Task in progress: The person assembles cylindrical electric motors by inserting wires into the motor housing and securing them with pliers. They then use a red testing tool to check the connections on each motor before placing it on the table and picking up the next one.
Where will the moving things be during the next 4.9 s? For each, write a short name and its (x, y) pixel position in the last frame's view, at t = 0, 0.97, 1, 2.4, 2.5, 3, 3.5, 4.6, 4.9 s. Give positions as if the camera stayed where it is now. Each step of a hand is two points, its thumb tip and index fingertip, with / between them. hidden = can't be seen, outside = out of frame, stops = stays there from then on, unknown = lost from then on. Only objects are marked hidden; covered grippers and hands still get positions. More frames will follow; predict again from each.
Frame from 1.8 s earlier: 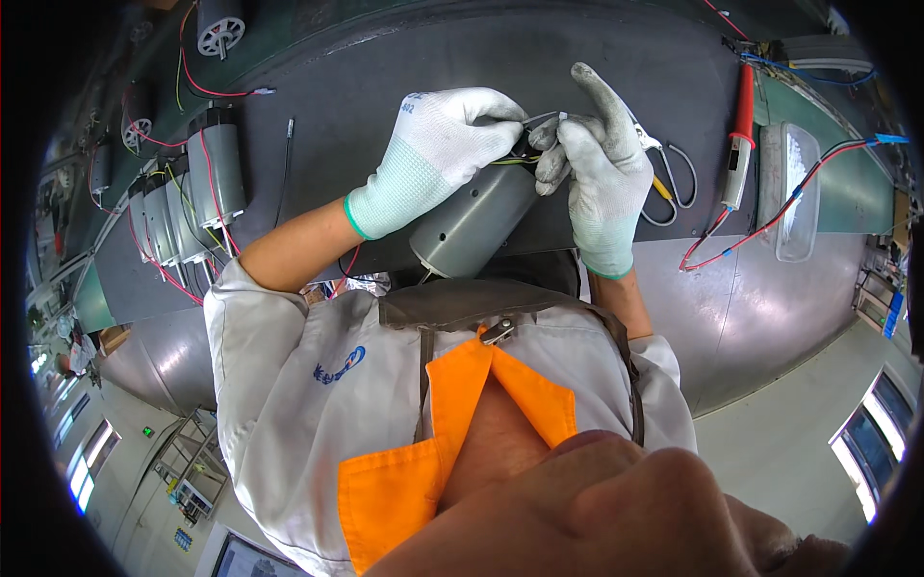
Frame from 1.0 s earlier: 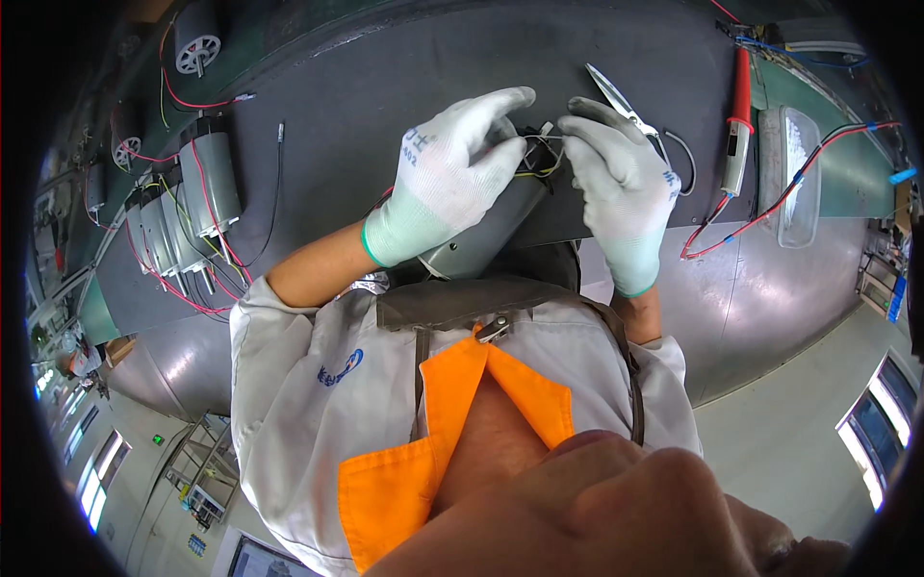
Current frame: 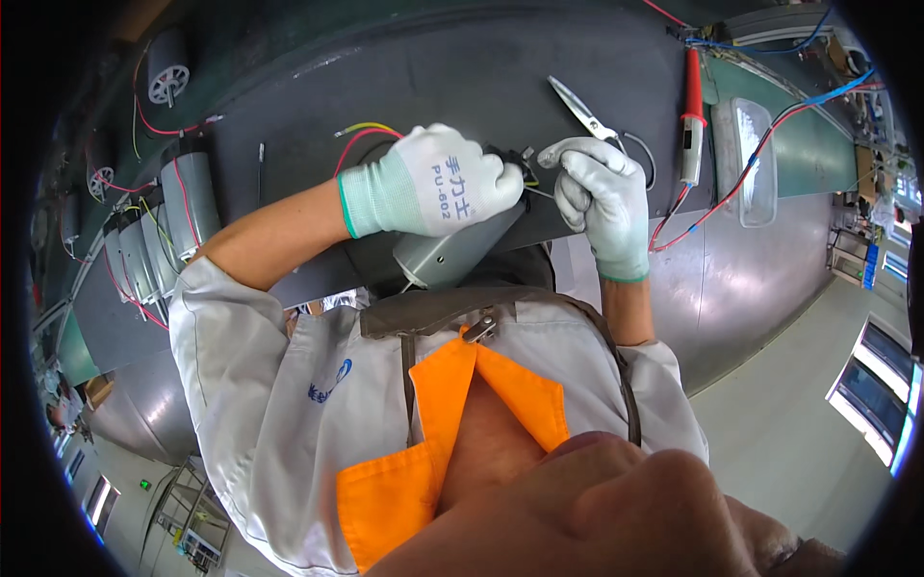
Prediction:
grey cylindrical motor: (459, 234) (456, 210) (456, 210) (402, 36) outside outside stops
scissors with yellow grip: (606, 136) (609, 185) (593, 180) (609, 161) stops
red test probe: (693, 118) (693, 118) (693, 118) (693, 118) (693, 118) (693, 118) (693, 118) (699, 116) (590, 45)
blue lead with black clip: (696, 42) (696, 42) (696, 42) (696, 42) (696, 42) (693, 19) (524, 164) (402, 131) (353, 147)
white cable tie: (530, 153) (499, 86) (498, 84) hidden hidden hidden hidden hidden hidden
left hand: (475, 189)/(499, 168) (520, 53)/(525, 80) (520, 49)/(522, 79) (377, 30)/(351, 8) outside (390, 126)/(431, 124) (412, 75)/(446, 75) (362, 89)/(392, 78) (342, 91)/(373, 82)
right hand: (571, 141)/(544, 148) (593, 214)/(593, 163) (581, 213)/(583, 160) (429, 37)/(432, 34) (442, 12)/outside (690, 24)/(684, 20) (499, 145)/(481, 76) (676, 120)/(699, 103) (613, 88)/(621, 59)

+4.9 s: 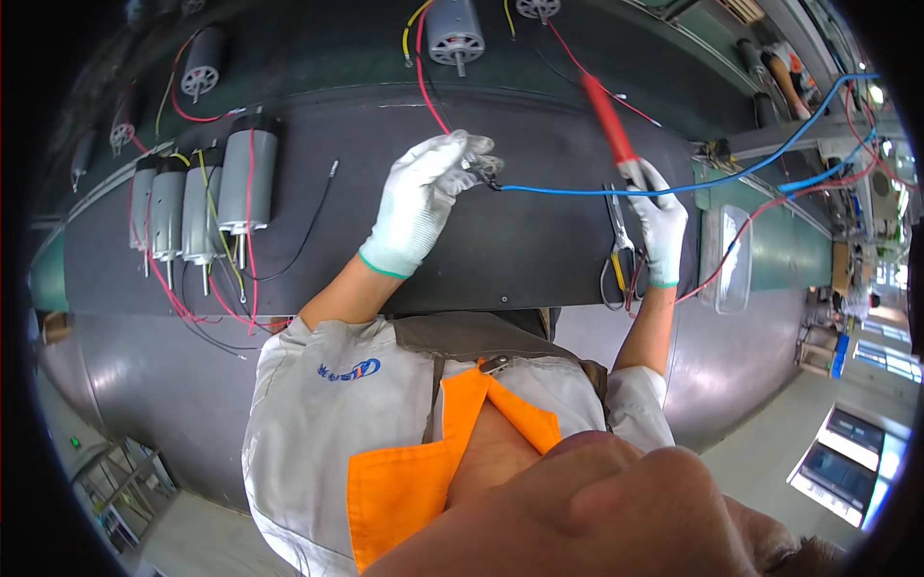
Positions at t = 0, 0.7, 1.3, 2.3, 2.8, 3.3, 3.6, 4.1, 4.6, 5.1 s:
grey cylindrical motor: (537, 6) (537, 6) (537, 6) outside (509, 105) (466, 180) (461, 192) (474, 210) (464, 248) (477, 247)
red test probe: (622, 153) (666, 175) (690, 199) stops
blue lead with black clip: (507, 188) (510, 178) (674, 160) stops
left hand: (449, 137)/(473, 139) (461, 133)/(479, 138) (346, 116)/(315, 89) (442, 51)/(436, 17) (493, 97)/(481, 56) (423, 158)/(410, 134) (443, 116)/(420, 178) (453, 155)/(450, 147) (427, 200)/(422, 193) (429, 221)/(444, 198)
right hand: (632, 192)/(642, 168) (653, 199)/(671, 176) (575, 171)/(582, 155) (581, 16)/outside (523, 175)/(541, 131) (454, 279)/(438, 226) (303, 297)/(304, 283) (718, 260)/(714, 241) (719, 231)/(720, 226) (743, 235)/(743, 224)

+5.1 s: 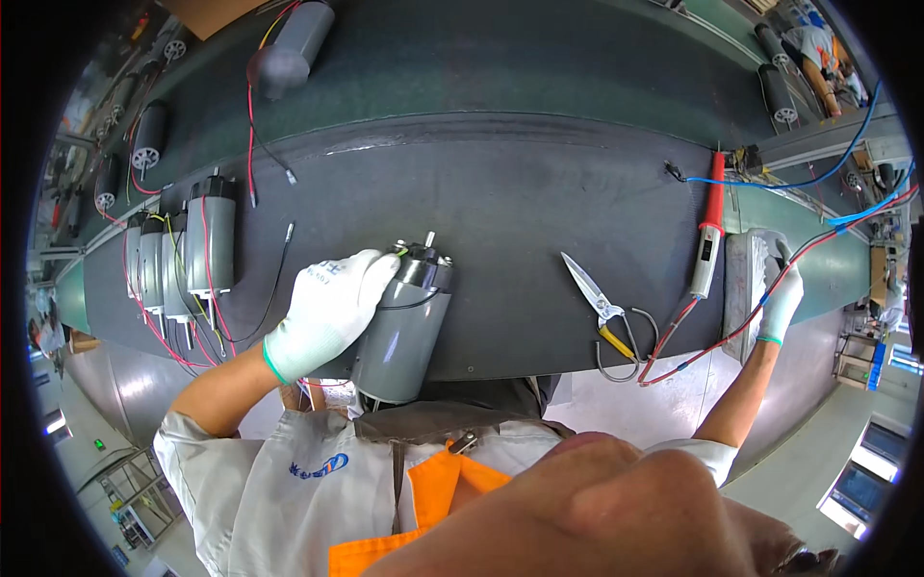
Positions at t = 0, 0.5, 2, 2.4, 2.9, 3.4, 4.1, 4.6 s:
grey cylindrical motor: (403, 326) (389, 331) (382, 350) (375, 357) (384, 354) (393, 360) (402, 364) (403, 360)
white cable tie: hidden (658, 328) (393, 289) (396, 282) (404, 246) (418, 239) (430, 243) (431, 241)
left hand: (376, 283)/(389, 257) (386, 267)/(363, 299) (380, 246)/(392, 246) (375, 253)/(380, 190) (387, 261)/(372, 192) (404, 256)/(387, 185) (413, 261)/(405, 190) (413, 261)/(420, 230)
right hand: (777, 261)/(778, 246) (755, 302)/(748, 276) (434, 323)/(399, 318) (411, 288)/(396, 262) (415, 259)/(423, 188) (423, 256)/(415, 194) (428, 260)/(416, 202) (440, 254)/(444, 184)

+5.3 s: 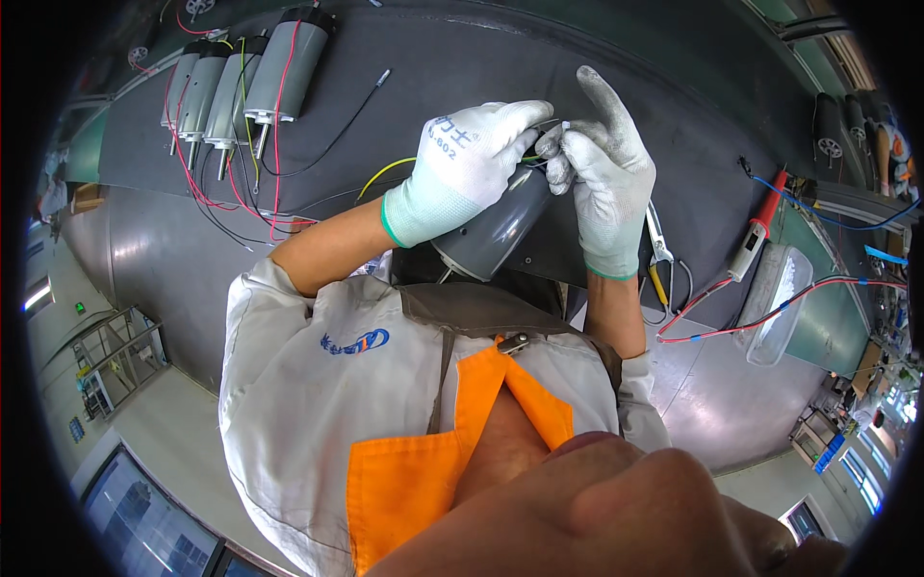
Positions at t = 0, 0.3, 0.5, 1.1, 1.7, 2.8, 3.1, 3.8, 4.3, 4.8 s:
grey cylindrical motor: (497, 218) (498, 219) (502, 220) (507, 216) (514, 224) (517, 221) (513, 218) (513, 218) (513, 218) (520, 211)
scissors with yellow grip: (660, 255) (660, 255) (660, 255) (660, 255) (660, 255) (660, 255) (629, 275) (634, 244) (646, 228) (686, 230)
white cable tie: (550, 123) (548, 130) (545, 137) (548, 139) (579, 125) (602, 101) (612, 113) (598, 105) (507, 119) hidden
left hand: (524, 133)/(544, 109) (526, 136)/(549, 112) (535, 141)/(556, 91) (519, 132)/(518, 61) (542, 162)/(543, 152) (560, 172)/(554, 151) (599, 140)/(594, 147) (612, 82)/(618, 109) (535, 48)/(557, 77) (502, 240)/(511, 170)
right hand: (568, 134)/(580, 82) (556, 136)/(562, 85) (551, 144)/(550, 95) (584, 133)/(579, 127) (611, 103)/(604, 102) (689, 234)/(702, 210) (619, 293)/(647, 270) (607, 264)/(636, 201) (618, 244)/(650, 204) (548, 217)/(529, 235)

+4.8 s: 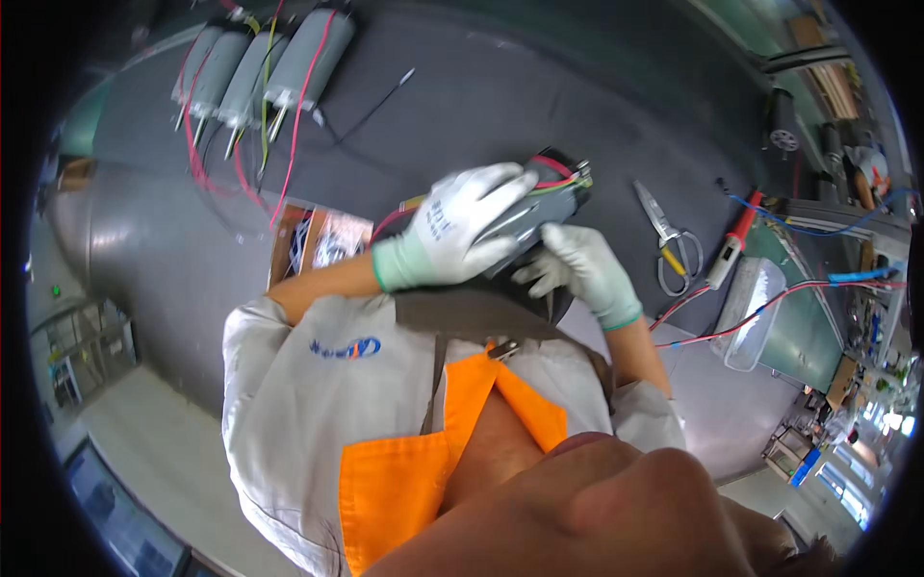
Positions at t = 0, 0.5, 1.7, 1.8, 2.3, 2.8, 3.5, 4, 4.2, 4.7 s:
grey cylindrical motor: (528, 209) outside stops
red test probe: (735, 239) (735, 239) (735, 239) (735, 239) (735, 239) (735, 239) (657, 114) (597, 89) (626, 109) (738, 236)
blue lead with black clip: (735, 198) (735, 198) (639, 197) (633, 195) (626, 187) (576, 137) (558, 125) (563, 127) (564, 129) (576, 151)
left hand: (508, 236)/(524, 171) (521, 28)/(529, 28) (599, 100)/(610, 114) (599, 105)/(609, 122) (591, 110)/(604, 125) (552, 81)/(568, 87) (519, 59)/(539, 66) (535, 63)/(553, 68) (539, 64)/(556, 69) (549, 69)/(564, 91)
right hand: (550, 218)/(528, 239) (720, 191)/(718, 179) (620, 173)/(630, 118) (614, 166)/(630, 117) (615, 166)/(625, 118) (668, 205)/(694, 180) (676, 150)/(679, 121) (613, 114)/(608, 86) (644, 135)/(645, 105) (625, 177)/(621, 138)

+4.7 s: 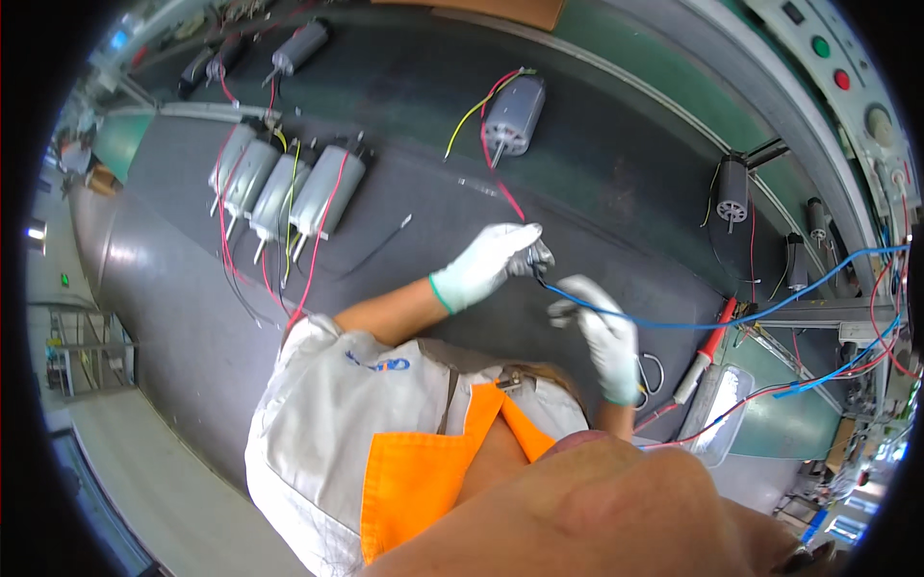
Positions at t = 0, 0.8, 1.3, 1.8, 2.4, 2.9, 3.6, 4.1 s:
grey cylindrical motor: (328, 189) (360, 191) (414, 209) (515, 292) (518, 302) (515, 296) (514, 300) (531, 314)
blue lead with black clip: (553, 287) (662, 320) (727, 342) stops
left hand: (529, 222)/(541, 242) (382, 208)/(360, 152) (426, 236)/(392, 164) (498, 320)/(503, 247) (542, 266)/(513, 249) (544, 247)/(522, 260) (509, 246)/(518, 242) (517, 323)/(539, 254)
right hand: (581, 326)/(583, 290) (503, 285)/(502, 258) (464, 282)/(462, 256) (543, 317)/(554, 296) (532, 321)/(547, 295) (481, 299)/(487, 275) (740, 430)/(744, 421) (733, 392)/(730, 385)

